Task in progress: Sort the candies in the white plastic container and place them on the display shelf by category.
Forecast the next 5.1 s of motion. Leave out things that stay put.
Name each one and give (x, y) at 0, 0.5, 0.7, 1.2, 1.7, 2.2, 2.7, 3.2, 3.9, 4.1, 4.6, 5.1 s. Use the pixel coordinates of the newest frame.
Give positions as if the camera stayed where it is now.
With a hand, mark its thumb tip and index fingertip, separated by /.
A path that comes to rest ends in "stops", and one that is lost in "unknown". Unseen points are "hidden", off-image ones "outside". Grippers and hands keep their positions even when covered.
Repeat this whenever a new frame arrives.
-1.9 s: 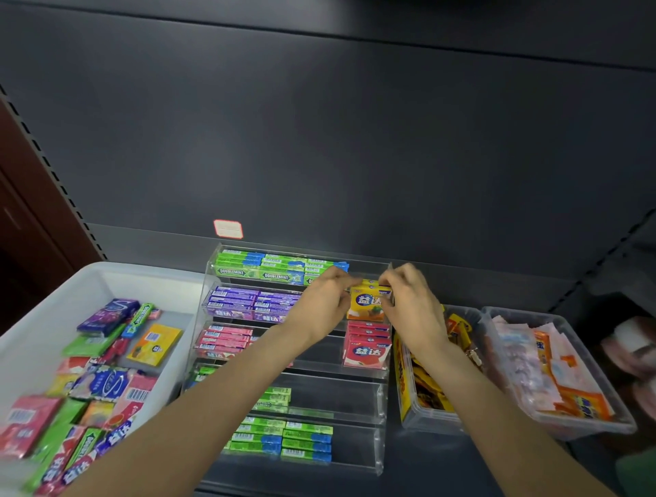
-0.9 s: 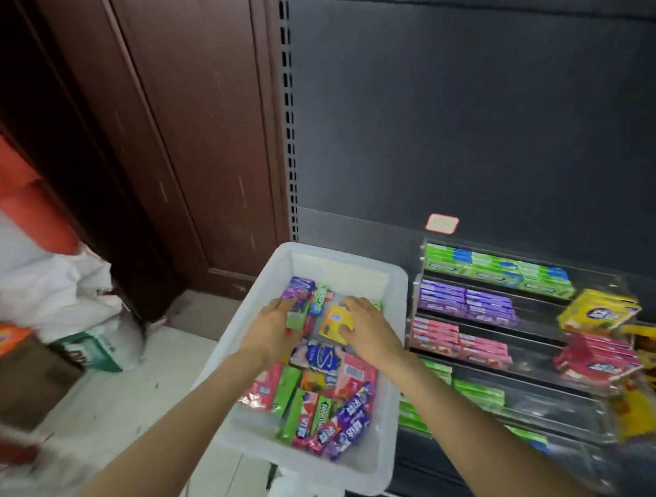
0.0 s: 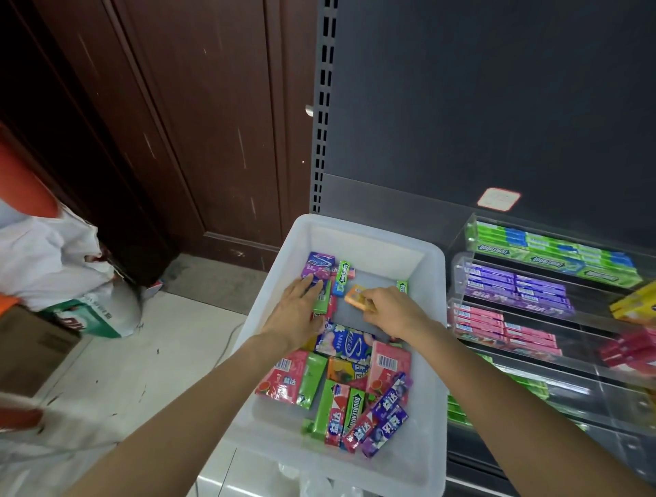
yellow gum box: (357, 299) (402, 309) (424, 318) (466, 315) outside outside outside outside outside outside stops
pink gum box: (387, 367) (387, 367) (387, 367) (404, 327) (614, 329) outside outside outside outside outside outside outside
left hand: (324, 312)/(320, 273) (356, 329)/(356, 311) (378, 353)/(367, 347) (397, 308)/(395, 302) (632, 292)/(631, 294) outside outside outside outside outside outside outside
right hand: (367, 310)/(362, 302) (424, 302)/(412, 292) (449, 315)/(437, 304) (495, 325)/(494, 297) (655, 327)/outside outside outside outside outside outside outside outside

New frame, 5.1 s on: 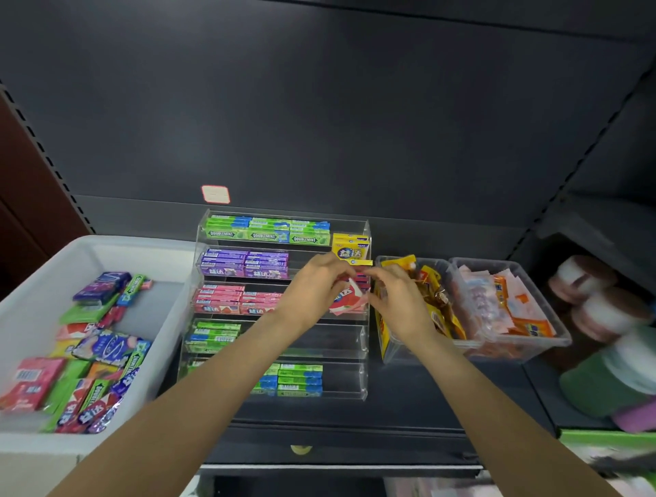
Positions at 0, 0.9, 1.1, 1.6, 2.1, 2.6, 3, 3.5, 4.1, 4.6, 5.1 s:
green Doublemint gum stick: (136, 358) (136, 358) (136, 358) (136, 358) (136, 358) (136, 358) (136, 358) hidden hidden (102, 343) (107, 335)
left hand: (346, 279)/(353, 269) (326, 292)/(326, 283) (333, 291)/(343, 279) (340, 290)/(330, 273) (339, 273)/(333, 249) (332, 253)/(331, 234) (330, 252)/(331, 232) (141, 298)/(150, 281) (64, 379)/(79, 328) (81, 369)/(98, 339) (97, 392)/(112, 373)
right hand: (362, 292)/(360, 265) (358, 291)/(360, 278) (361, 289)/(363, 276) (362, 288)/(364, 270) (365, 265)/(369, 252) (363, 246)/(372, 247) (359, 249)/(367, 238) (202, 290)/(196, 277) (107, 358)/(118, 332) (114, 332)/(116, 327) (134, 325)/(124, 317)

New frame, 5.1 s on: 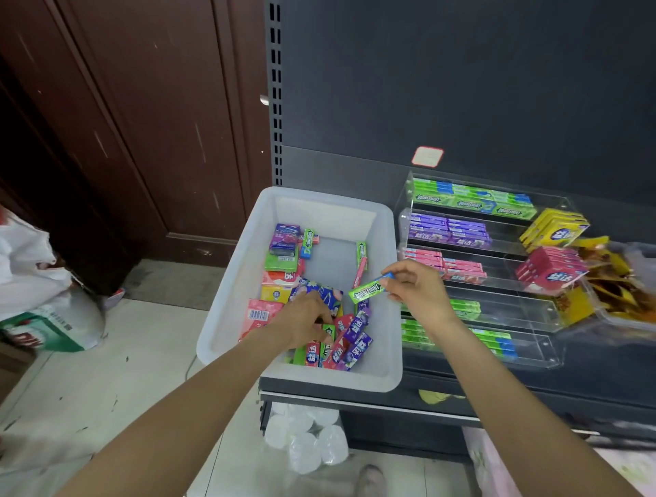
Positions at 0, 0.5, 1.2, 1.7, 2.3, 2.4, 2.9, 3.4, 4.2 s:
green Doublemint gum stick: (370, 289) (445, 294) (509, 308) (494, 316) (499, 316) stops
green Doublemint gum stick: (327, 341) (407, 278) (479, 289) (478, 290) (478, 292) (482, 292) (489, 289) (463, 303) hidden
left hand: (332, 336)/(330, 320) (403, 269)/(405, 253) (473, 285)/(472, 276) (473, 284)/(469, 275) (474, 286)/(468, 277) (478, 287)/(472, 277) (443, 314)/(446, 289) (440, 315)/(450, 286) (394, 296)/(393, 282)
right hand: (381, 281)/(381, 274) (463, 294)/(464, 285) (518, 307)/(513, 299) (504, 312)/(491, 311) (505, 301)/(490, 285) (505, 299)/(490, 282) (509, 290)/(498, 281) (480, 299)/(464, 292) (439, 291)/(428, 276)

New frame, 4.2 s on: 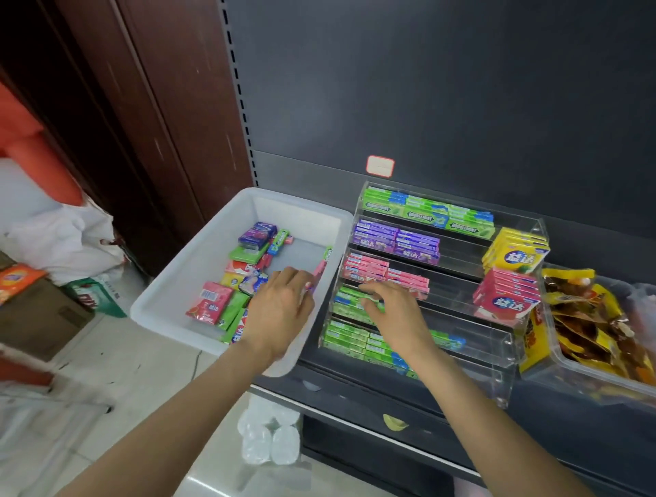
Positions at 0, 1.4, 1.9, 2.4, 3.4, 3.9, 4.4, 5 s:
purple gum stick: hidden (238, 286) (242, 282) (322, 240) (415, 236) (421, 238) (464, 237) (473, 258)
purple gum stick: hidden hidden (269, 302) (371, 260) (459, 254) (451, 260) (463, 267) (463, 267)
left hand: (308, 293)/(312, 280) (232, 293)/(237, 283) (235, 287)/(241, 276) (319, 246)/(324, 237) (401, 240)/(406, 237) (410, 240)/(416, 232) (451, 236)/(460, 231) (470, 252)/(470, 249)
right hand: (360, 297)/(357, 282) (273, 340)/(267, 312) (269, 305)/(272, 298) (365, 263)/(365, 250) (479, 257)/(458, 241) (458, 261)/(447, 247) (513, 246)/(516, 215) (525, 252)/(518, 219)

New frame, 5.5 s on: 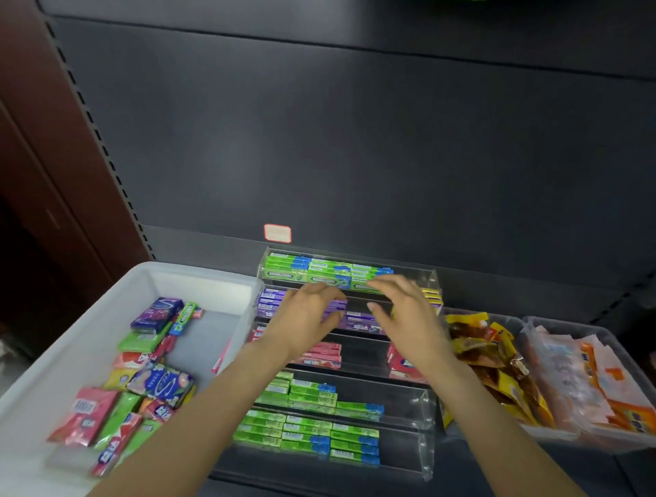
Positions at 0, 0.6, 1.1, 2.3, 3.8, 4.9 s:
pink gum stick: (117, 443) (117, 443) (117, 443) (208, 343) (293, 353) (370, 345)
pink gum stick: hidden (189, 405) (189, 405) (289, 329) (324, 336) hidden
left hand: (342, 307)/(345, 291) (117, 380)/(135, 352) (128, 396)/(151, 355) (229, 326)/(228, 318) (298, 355)/(300, 350) (358, 357)/(360, 345)
right hand: (369, 301)/(365, 276) (152, 376)/(161, 343) (168, 390)/(171, 359) (286, 331)/(281, 327) (328, 342)/(326, 328) (367, 343)/(374, 327)

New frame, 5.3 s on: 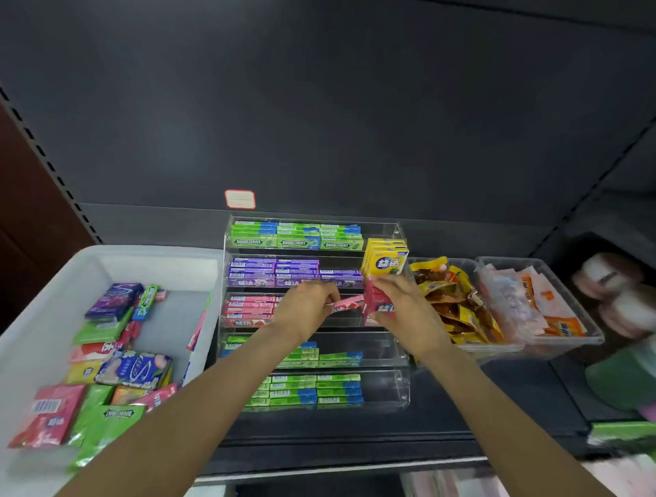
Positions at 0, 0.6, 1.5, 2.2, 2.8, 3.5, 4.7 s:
pink gum stick: (347, 303) (343, 318) stops
green Doublemint gum stick: (146, 302) (146, 302) (146, 302) (164, 288) (161, 279) (217, 256) (391, 269)
pink gum stick: (161, 295) (161, 295) (161, 295) (161, 295) (163, 307) (199, 265) (343, 312)
left hand: (332, 304)/(339, 299) (333, 319)/(336, 302) (111, 327)/(109, 289) (124, 309)/(123, 279) (150, 298)/(154, 286) (174, 275)/(189, 260) (337, 310)/(343, 304)
right hand: (371, 310)/(371, 273) (365, 307)/(365, 270) (134, 324)/(141, 290) (166, 296)/(166, 273) (162, 277)/(161, 275) (216, 251)/(228, 235) (396, 265)/(400, 254)

